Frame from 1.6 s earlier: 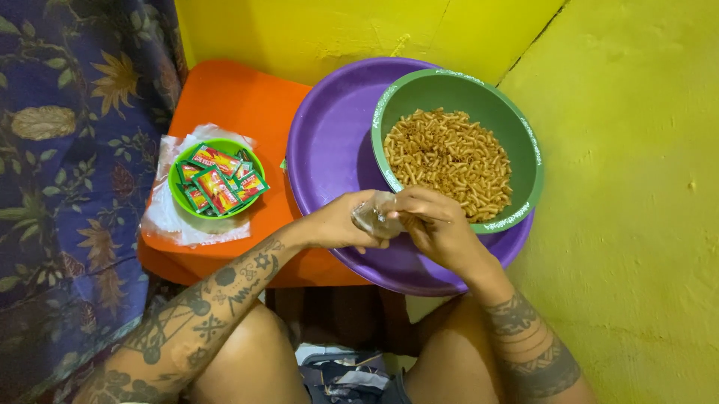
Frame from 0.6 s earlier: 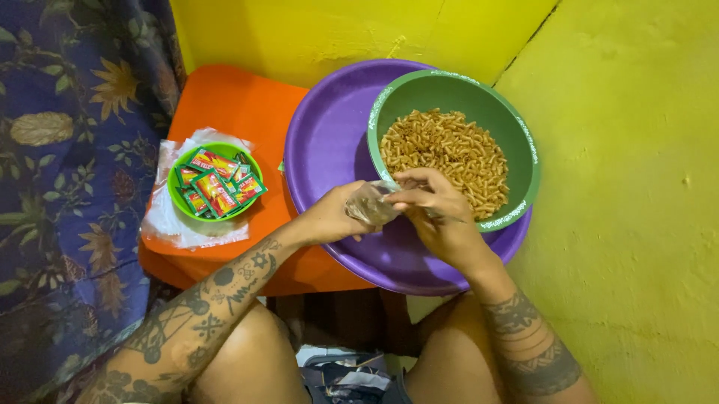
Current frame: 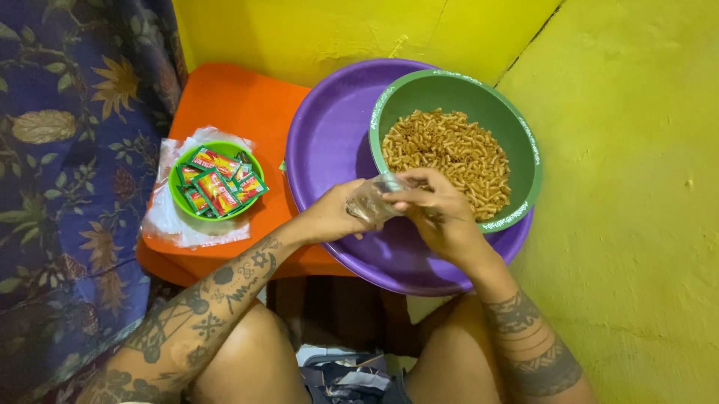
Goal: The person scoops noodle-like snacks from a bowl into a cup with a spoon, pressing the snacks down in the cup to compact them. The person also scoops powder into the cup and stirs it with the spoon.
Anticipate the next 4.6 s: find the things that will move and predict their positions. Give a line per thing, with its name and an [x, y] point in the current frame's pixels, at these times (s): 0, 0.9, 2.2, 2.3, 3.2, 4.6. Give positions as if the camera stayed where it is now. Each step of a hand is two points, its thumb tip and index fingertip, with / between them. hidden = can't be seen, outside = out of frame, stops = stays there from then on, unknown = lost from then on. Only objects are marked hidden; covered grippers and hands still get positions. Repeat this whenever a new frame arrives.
small clear plastic bag: [374, 201] [373, 204] [371, 207] [371, 206] [372, 205] [353, 160]
metal spoon: [409, 203] [411, 220] [408, 227] [408, 218] [408, 212] [445, 169]
left hand: [381, 230]/[379, 203] [377, 230]/[376, 204] [375, 233]/[376, 207] [373, 230]/[374, 205] [378, 233]/[377, 208] [365, 189]/[354, 170]
right hand: [394, 203]/[385, 196] [384, 213]/[374, 203] [381, 222]/[376, 214] [387, 216]/[382, 204] [388, 210]/[381, 202] [437, 172]/[432, 173]

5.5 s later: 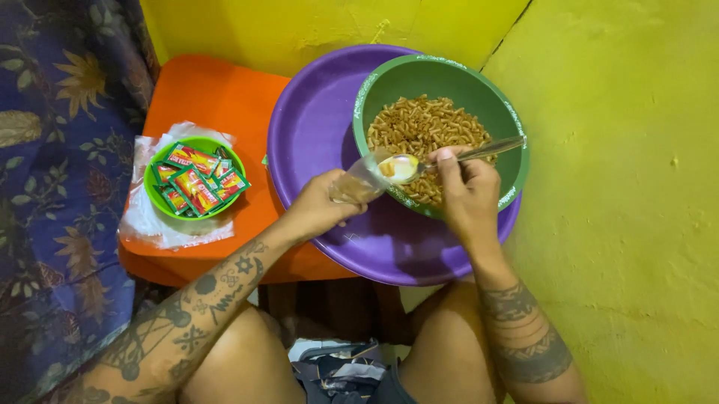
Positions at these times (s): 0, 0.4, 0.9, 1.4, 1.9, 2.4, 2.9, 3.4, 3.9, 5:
small clear plastic bag: [362, 182] [357, 197] [361, 191] [374, 205] [361, 192] [361, 189] [359, 195] [356, 179] [359, 184] [363, 185]
metal spoon: [452, 157] [397, 209] [404, 190] [420, 185] [408, 182] [398, 191] [396, 194] [396, 194] [390, 205] [388, 211]
left hand: [360, 212]/[360, 189] [364, 221]/[360, 196] [373, 225]/[371, 194] [376, 252]/[380, 213] [372, 231]/[370, 194] [367, 227]/[363, 198] [368, 225]/[365, 197] [370, 217]/[363, 182] [368, 220]/[361, 187] [367, 218]/[363, 189]
right hand: [443, 155]/[427, 161] [382, 206]/[369, 206] [383, 190]/[374, 181] [393, 182]/[385, 179] [392, 183]/[385, 179] [386, 185]/[379, 181] [381, 197]/[378, 189] [384, 195]/[376, 192] [378, 210]/[367, 203] [379, 216]/[371, 208]

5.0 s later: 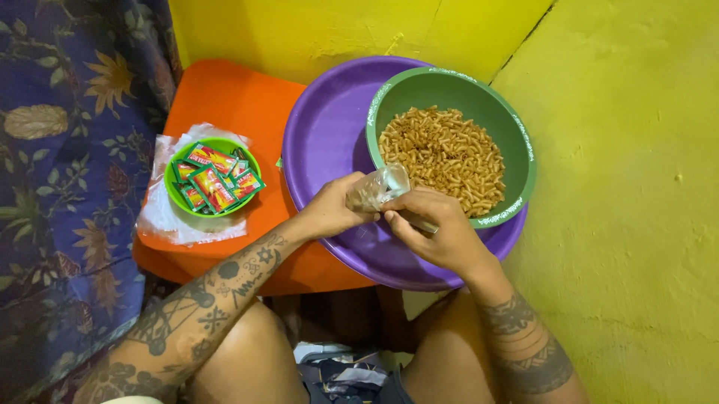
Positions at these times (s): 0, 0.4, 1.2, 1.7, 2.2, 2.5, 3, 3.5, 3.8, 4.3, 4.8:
small clear plastic bag: [375, 189] [374, 189] [373, 186] [374, 186] [375, 187] [374, 187] [375, 187] [372, 180] [363, 169] stops
metal spoon: [402, 213] [400, 213] [414, 195] [414, 194] [405, 202] [415, 195] [428, 192] [446, 178] [461, 158] [461, 165] [471, 166]
left hand: [378, 221]/[375, 193] [378, 223]/[375, 193] [384, 221]/[381, 193] [384, 223]/[382, 193] [378, 220]/[375, 192] [381, 219]/[378, 192] [378, 217]/[375, 191] [381, 211]/[375, 184] [378, 201]/[370, 173] [376, 204]/[371, 176] [374, 205]/[366, 181]
right hand: [392, 218]/[386, 210] [390, 218]/[383, 209] [400, 193]/[393, 193] [404, 187]/[395, 193] [389, 205]/[384, 204] [402, 196]/[396, 196] [415, 191]/[408, 187] [457, 168]/[433, 169] [474, 155]/[461, 154] [472, 166]/[458, 166] [484, 158]/[468, 161]

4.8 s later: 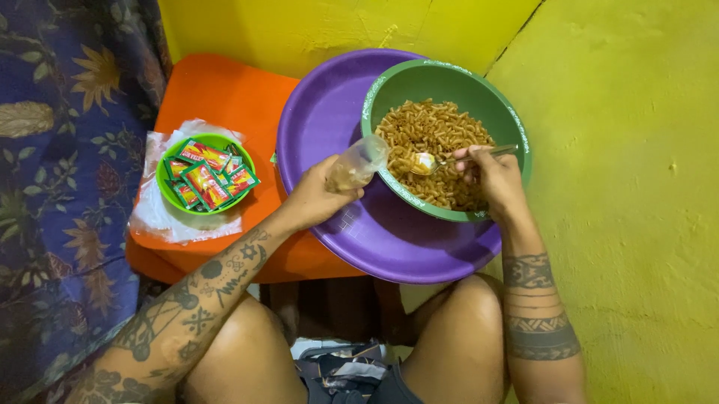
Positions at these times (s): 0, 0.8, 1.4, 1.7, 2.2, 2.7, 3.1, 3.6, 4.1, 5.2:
small clear plastic bag: [356, 165] [356, 167] [363, 176] [373, 189] [373, 192] [372, 193] [372, 187] [369, 203] [370, 200] [374, 193]
metal spoon: [463, 157] [463, 158] [460, 160] [421, 174] [417, 182] [420, 181] [409, 187] [401, 207] [406, 200] [428, 182]
left hand: [366, 198]/[358, 174] [362, 202]/[355, 180] [359, 213]/[359, 191] [375, 229]/[372, 199] [382, 232]/[382, 197] [376, 224]/[374, 195] [379, 225]/[374, 197] [379, 235]/[376, 203] [383, 234]/[378, 205] [376, 232]/[373, 198]
right hand: [475, 148]/[460, 152] [475, 146]/[460, 153] [476, 148]/[463, 155] [417, 167]/[405, 179] [403, 177]/[386, 172] [401, 181]/[393, 175] [386, 192]/[380, 185] [384, 205]/[375, 208] [389, 204]/[380, 203] [405, 179]/[400, 173]

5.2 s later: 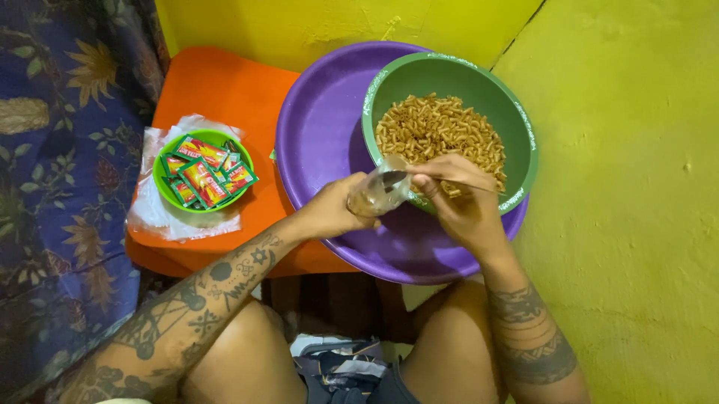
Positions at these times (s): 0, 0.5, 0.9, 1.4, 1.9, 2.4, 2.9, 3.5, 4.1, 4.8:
small clear plastic bag: [379, 189] [373, 177] [374, 177] [373, 178] [368, 178] [364, 180] [371, 176] [370, 179] [366, 178] [363, 182]
metal spoon: [436, 180] [423, 179] [443, 202] [420, 186] [406, 187] [403, 193] [407, 186] [408, 189] [402, 194] [399, 196]
left hand: [380, 229]/[378, 194] [382, 220]/[375, 186] [382, 219]/[371, 191] [382, 222]/[378, 187] [381, 222]/[376, 187] [379, 217]/[372, 183] stops
right hand: [412, 175]/[407, 169] [391, 204]/[395, 177] [432, 201]/[415, 206] [399, 197]/[398, 180] [401, 185]/[391, 181] [391, 189]/[377, 186] [402, 185]/[390, 180] [401, 188]/[390, 183] [396, 195]/[387, 189] [393, 199]/[383, 194]

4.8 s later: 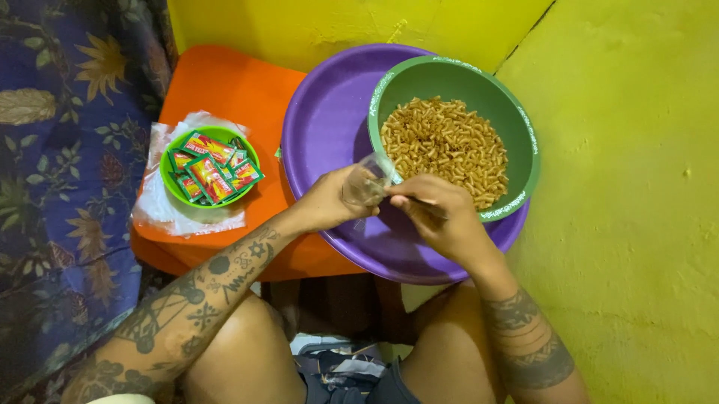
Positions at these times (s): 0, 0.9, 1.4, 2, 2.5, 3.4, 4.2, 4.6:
right hand: [396, 200]/[386, 195] [393, 206]/[386, 196] [398, 200]/[394, 193] [393, 206]/[386, 200] [402, 201]/[393, 196] [390, 206]/[382, 196] [403, 190]/[399, 184] [400, 197]/[398, 189]

